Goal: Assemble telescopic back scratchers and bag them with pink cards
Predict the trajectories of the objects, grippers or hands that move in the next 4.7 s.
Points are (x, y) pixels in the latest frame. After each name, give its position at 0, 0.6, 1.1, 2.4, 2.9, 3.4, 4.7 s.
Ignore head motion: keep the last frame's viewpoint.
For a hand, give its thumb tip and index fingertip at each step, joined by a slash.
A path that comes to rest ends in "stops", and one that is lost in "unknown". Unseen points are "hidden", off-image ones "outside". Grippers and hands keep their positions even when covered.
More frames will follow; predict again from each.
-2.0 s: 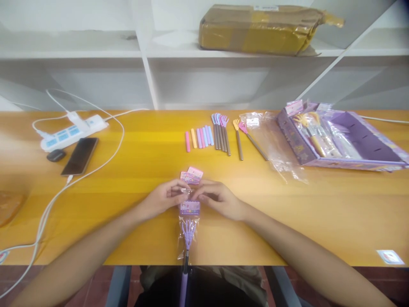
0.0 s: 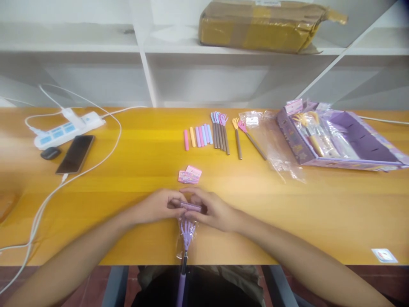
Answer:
purple back scratcher in clear bag with card: (185, 250) (186, 250) (186, 250) (183, 244) outside (323, 127) (331, 128)
left hand: (189, 213)/(188, 213) (187, 203)/(183, 211) (188, 212)/(184, 211) (185, 211)/(181, 209) (185, 199)/(186, 206) (182, 205)/(185, 210) (167, 181)/(173, 183)
right hand: (186, 216)/(180, 193) (191, 209)/(181, 193) (189, 212)/(181, 196) (180, 291)/(176, 233) (390, 151)/(394, 147) (323, 117)/(327, 121) (252, 144)/(255, 139)

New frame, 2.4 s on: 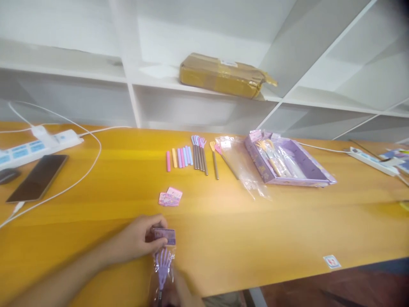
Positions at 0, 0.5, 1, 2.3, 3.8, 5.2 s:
purple back scratcher in clear bag with card: (162, 280) (354, 171) (278, 154) (279, 157) stops
telescopic metal rod with pink claw: (227, 162) (227, 162) (227, 162) (226, 159) (215, 190) (211, 195)
pink handle sleeve: (168, 161) (168, 161) (168, 161) (168, 161) (165, 209) (163, 205)
left hand: (166, 239)/(162, 237) (166, 225)/(167, 233) (164, 232)/(166, 237) (149, 205)/(154, 207) (159, 213)/(154, 222) (154, 206)/(159, 211)
right hand: outside/(156, 266) (315, 178)/(317, 176) (277, 146)/(280, 149) (228, 166)/(230, 161) (215, 180)/(200, 190) (203, 194)/(198, 196)

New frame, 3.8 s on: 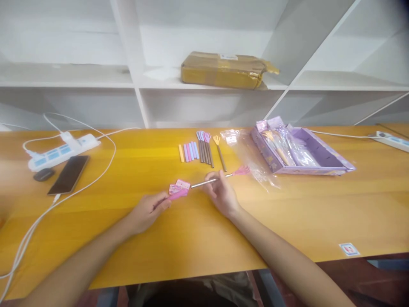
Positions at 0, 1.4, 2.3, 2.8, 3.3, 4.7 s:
telescopic metal rod with pink claw: (219, 178) (216, 183) (207, 172) (202, 176) (204, 180) (200, 186)
pink handle sleeve: (174, 196) (172, 193) (166, 184) (161, 184) (162, 185) (165, 192)
left hand: (169, 201)/(166, 209) (164, 194)/(169, 200) (162, 186)/(165, 184) (160, 186)/(162, 185) (161, 187)/(163, 186) (164, 193)/(167, 192)
right hand: (219, 169)/(206, 180) (208, 182)/(204, 185) (241, 159)/(229, 160) (224, 166)/(221, 169) (229, 165)/(224, 178) (220, 176)/(219, 186)

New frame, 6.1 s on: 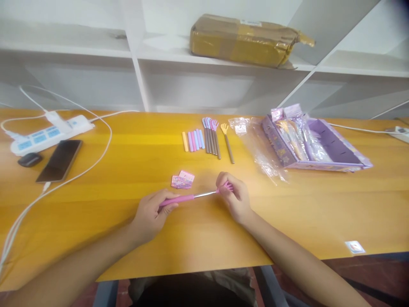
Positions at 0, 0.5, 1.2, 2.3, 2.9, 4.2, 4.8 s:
telescopic metal rod with pink claw: (209, 194) (202, 174) (222, 157) (196, 158) (196, 157) (224, 110) (217, 109)
pink handle sleeve: (177, 200) (163, 179) (176, 156) (131, 164) (139, 162) (89, 111) (88, 107)
left hand: (174, 201)/(178, 199) (162, 180)/(164, 177) (184, 162)/(173, 162) (183, 162)/(175, 164) (181, 158)/(181, 161) (110, 110)/(104, 107) (100, 107)/(99, 105)
right hand: (220, 185)/(221, 193) (219, 170)/(214, 173) (246, 160)/(251, 176) (205, 155)/(211, 165) (204, 156)/(210, 161) (310, 111)/(314, 111) (316, 112)/(311, 113)

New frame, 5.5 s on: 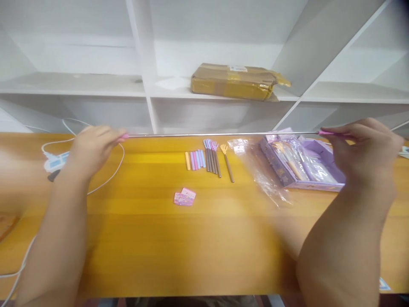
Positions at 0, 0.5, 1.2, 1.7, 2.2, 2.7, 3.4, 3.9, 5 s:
telescopic metal rod with pink claw: (227, 134) (211, 142) (199, 162) (202, 163) (196, 166) (194, 168) (202, 136) (206, 135) (208, 131)
pink handle sleeve: (121, 136) (159, 152) (179, 164) hidden hidden hidden (118, 144) (110, 142) (104, 140)
left hand: (124, 137)/(125, 135) (158, 152)/(162, 151) (174, 165)/(178, 166) (174, 168)/(186, 161) (177, 170)/(177, 167) (179, 172)/(175, 170) (124, 143)/(118, 151) (110, 142)/(104, 149) (101, 144)/(93, 150)
right hand: (319, 135)/(321, 130) (258, 135)/(249, 134) (217, 159)/(207, 163) (217, 160)/(217, 163) (206, 166)/(207, 168) (205, 165)/(204, 167) (266, 128)/(269, 132) (282, 130)/(290, 131) (295, 124)/(303, 124)

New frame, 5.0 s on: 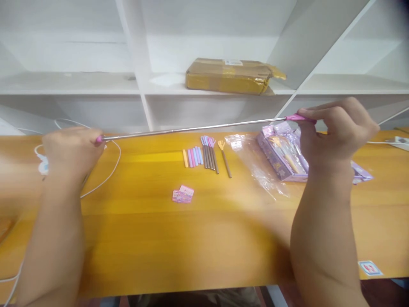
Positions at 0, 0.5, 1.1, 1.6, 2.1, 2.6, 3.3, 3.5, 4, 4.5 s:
telescopic metal rod with pink claw: (203, 128) (203, 126) (202, 124) (206, 121) (209, 119) (213, 126) (213, 131) (199, 141) (195, 145) (194, 165)
pink handle sleeve: (98, 140) (75, 138) (73, 131) (80, 127) (101, 129) (131, 137) (133, 139) (150, 147) (145, 148) (171, 165)
left hand: (94, 145)/(86, 151) (78, 142)/(69, 148) (77, 133)/(76, 137) (103, 132)/(89, 127) (110, 130)/(109, 126) (136, 138)/(136, 135) (140, 141)/(140, 138) (152, 149)/(152, 145) (150, 148)/(149, 147) (173, 164)/(170, 163)
right hand: (290, 118)/(298, 118) (309, 111)/(320, 118) (303, 118)/(311, 115) (309, 120)/(313, 113) (303, 115)/(300, 111) (287, 116)/(283, 117) (283, 122)/(279, 123) (251, 137)/(245, 137) (240, 143)/(235, 146) (218, 161)/(217, 167)

